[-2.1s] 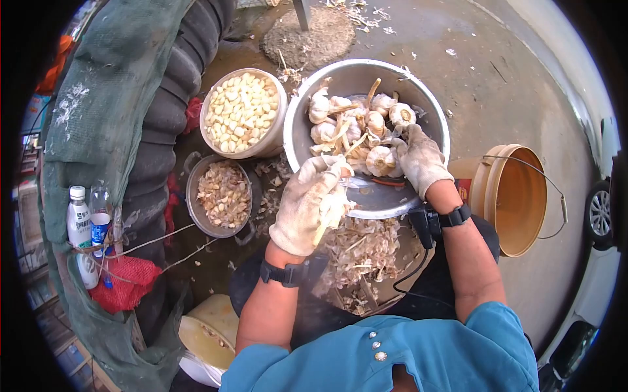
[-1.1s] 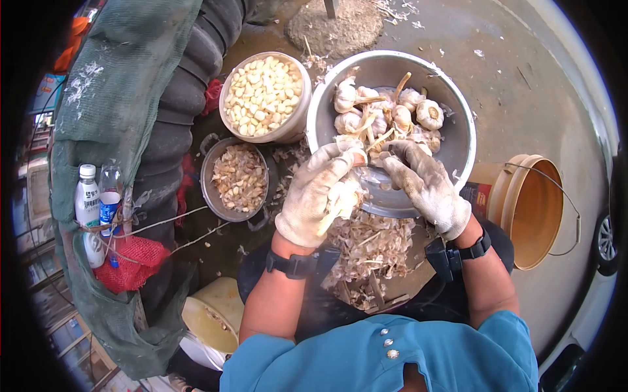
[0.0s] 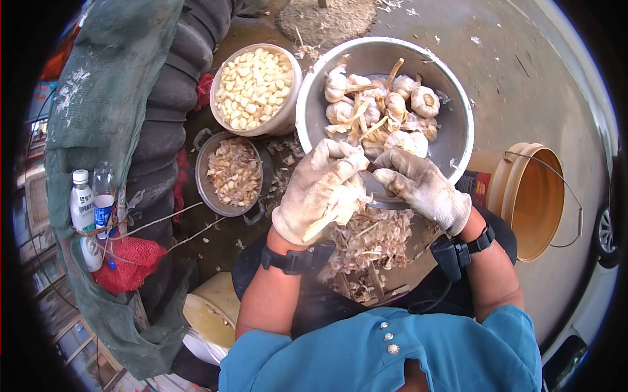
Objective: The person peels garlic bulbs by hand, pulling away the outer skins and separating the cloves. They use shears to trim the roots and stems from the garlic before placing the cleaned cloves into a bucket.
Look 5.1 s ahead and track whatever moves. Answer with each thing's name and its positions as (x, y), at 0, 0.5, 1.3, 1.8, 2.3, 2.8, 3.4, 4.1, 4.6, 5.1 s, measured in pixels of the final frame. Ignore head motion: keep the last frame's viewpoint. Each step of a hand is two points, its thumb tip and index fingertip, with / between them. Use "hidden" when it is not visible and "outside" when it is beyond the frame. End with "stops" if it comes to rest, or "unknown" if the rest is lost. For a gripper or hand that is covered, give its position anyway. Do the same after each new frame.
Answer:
garlic bulb with long stem: (343, 203) (342, 207) (349, 204) (348, 204) (355, 204) (358, 202) (350, 196) (356, 204) stops
small dark knife: (370, 167) (372, 167) (375, 167) (373, 170) (378, 162) (378, 161) (379, 159) (379, 163) (385, 155) (382, 160)
garlic clove: (358, 161) (366, 163) (363, 163) (362, 164) (368, 159) (369, 162) (366, 159) (366, 164) stops
left hand: (353, 166)/(359, 164) (350, 162)/(365, 154) (362, 165)/(361, 163) (356, 168)/(361, 168) (358, 162)/(374, 157) (357, 162)/(372, 159) (346, 149)/(367, 145) (360, 160)/(373, 158) (366, 178)/(370, 163) (368, 188)/(365, 169)
right hand: (381, 177)/(377, 171) (375, 177)/(373, 179) (388, 189)/(380, 170) (381, 183)/(373, 178) (382, 172)/(376, 176) (375, 176)/(366, 164) (383, 174)/(381, 173) (380, 178)/(381, 172) (383, 169)/(385, 166) (386, 178)/(385, 166)

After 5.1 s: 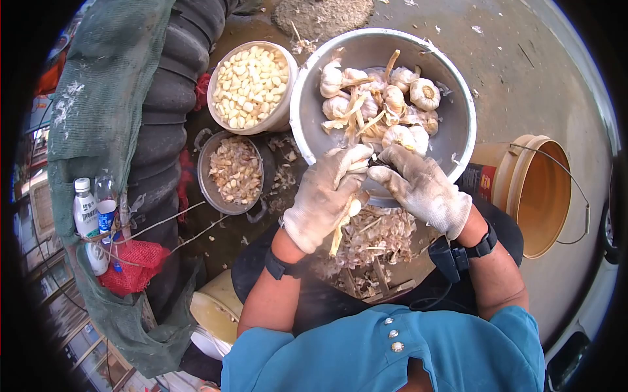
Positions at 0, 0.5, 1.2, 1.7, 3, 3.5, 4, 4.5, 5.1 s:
garlic bulb with long stem: (351, 208) (347, 210) (345, 213) (336, 223) (350, 349) (352, 387) (348, 365) outside (349, 368)
small dark knife: (373, 160) (368, 163) (360, 153) (372, 163) (362, 361) outside outside outside (575, 283)
garlic clove: (365, 163) (364, 164) (366, 168) (366, 172) hidden hidden hidden outside (558, 273)
left hand: (364, 187)/(360, 167) (352, 185)/(365, 158) (355, 189)/(369, 164) (349, 197)/(365, 165) (341, 343)/(362, 326) (342, 391)/(360, 376) (331, 361)/(347, 352) outside/(338, 383) (334, 362)/(359, 350)
right hand: (381, 176)/(382, 163) (380, 178)/(381, 168) (378, 178)/(378, 173) (381, 172)/(373, 169) (351, 373)/(361, 353) outside/(350, 387) outside/(343, 389) outside (563, 283)/(565, 268)

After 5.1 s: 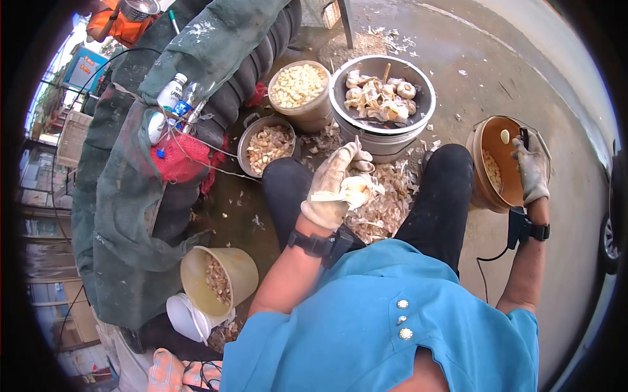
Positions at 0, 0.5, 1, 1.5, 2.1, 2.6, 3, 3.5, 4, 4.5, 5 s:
garlic bulb with long stem: (354, 192) (374, 194) (378, 182) (367, 178) (356, 174) (359, 207) (360, 206) (349, 214) (347, 215) (346, 217) (348, 212)
small dark knife: (525, 139) (393, 180) hidden hidden hidden hidden hidden (375, 184) (376, 185) (377, 196) (373, 186)
garlic clove: hidden hidden hidden hidden (373, 182) (380, 169) (373, 171) (368, 182) (369, 185) (369, 191) (368, 183)
left hand: (346, 148)/(363, 153) (371, 149)/(383, 147) (374, 157)/(387, 154) (385, 166)/(367, 149) (357, 152)/(359, 147) (369, 175)/(377, 162) (370, 177)/(371, 164) (367, 190)/(368, 175) (367, 191)/(372, 179) (368, 199)/(375, 188) (351, 182)/(369, 176)
right hand: (510, 137)/(511, 136) (386, 198)/(390, 178) (384, 172)/(388, 177) (378, 164)/(376, 175) (376, 167)/(375, 182) (388, 157)/(382, 174) (380, 170)/(378, 175) (386, 189)/(379, 183) (385, 185)/(380, 189) (385, 193)/(378, 198) (381, 183)/(377, 193)

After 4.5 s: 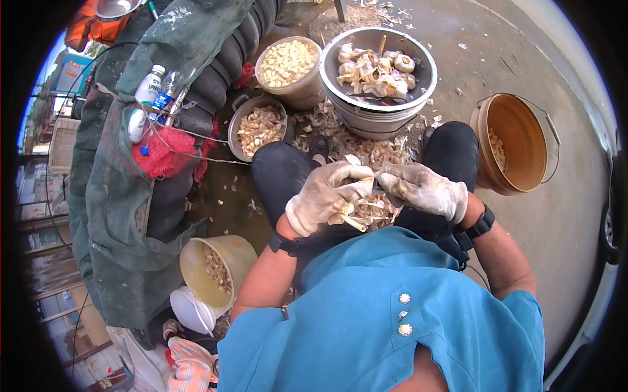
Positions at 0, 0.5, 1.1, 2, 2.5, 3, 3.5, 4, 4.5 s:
small dark knife: (376, 184) (371, 173) (370, 172) (372, 171) (371, 177) hidden hidden hidden hidden
garlic clove: (367, 181) (365, 171) (361, 170) (365, 172) (364, 178) (367, 178) (361, 171) (347, 184) hidden
left hand: (366, 191)/(374, 177) (346, 172)/(366, 162) (354, 172)/(363, 160) (359, 172)/(365, 165) (346, 167)/(363, 164) (359, 178)/(368, 167) (343, 171)/(361, 165) (331, 177)/(352, 168) (354, 194)/(363, 185)
right hand: (386, 181)/(377, 185) (380, 171)/(376, 181) (381, 175)/(374, 175) (383, 174)/(376, 170) (378, 174)/(375, 177) (383, 181)/(377, 178) (376, 174)/(379, 185) (364, 206)/(364, 200) (365, 184)/(369, 189)

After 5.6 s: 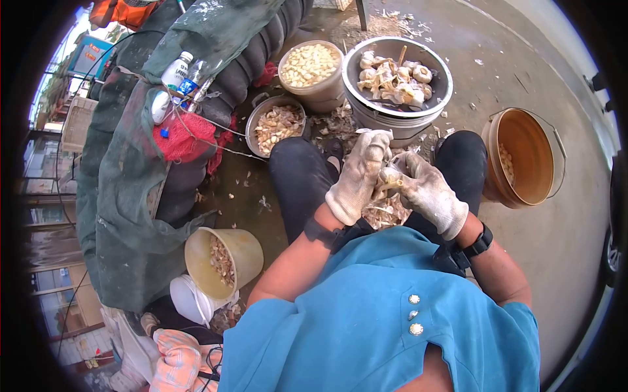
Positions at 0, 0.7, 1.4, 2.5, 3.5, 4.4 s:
garlic bulb with long stem: (389, 178) (391, 164) (383, 162) (362, 162) (372, 168) (364, 175)
left hand: (386, 152)/(394, 140) (397, 176)/(394, 155) (392, 172)/(395, 161) (363, 159)/(372, 151) (386, 166)/(390, 154) (359, 161)/(379, 159)
right hand: (384, 173)/(392, 176) (405, 149)/(394, 158) (394, 149)/(398, 160) (402, 151)/(397, 166) (399, 149)/(385, 164) (389, 167)/(384, 166)

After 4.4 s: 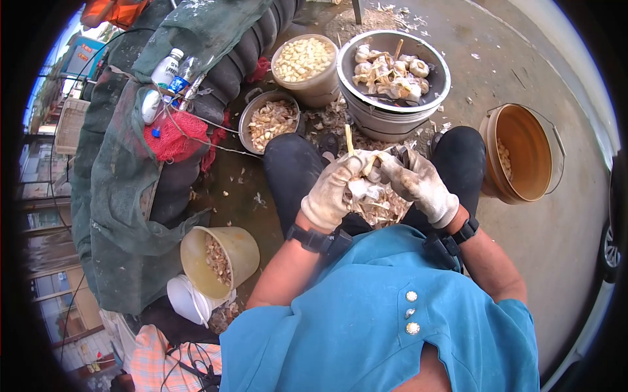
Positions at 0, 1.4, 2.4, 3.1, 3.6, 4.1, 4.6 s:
small dark knife: (402, 157) (386, 165) (387, 172) (379, 185) (383, 192) hidden hidden
left hand: (356, 160)/(377, 156) (361, 167)/(370, 163) (376, 177)/(379, 165) (371, 189)/(377, 179) (373, 191)/(380, 186) (369, 182)/(379, 173) (372, 181)/(384, 167)
right hand: (388, 166)/(382, 164) (382, 179)/(389, 174) (389, 182)/(391, 173) (388, 195)/(381, 189) (388, 196)/(379, 207) (392, 187)/(394, 211) (394, 178)/(374, 170)

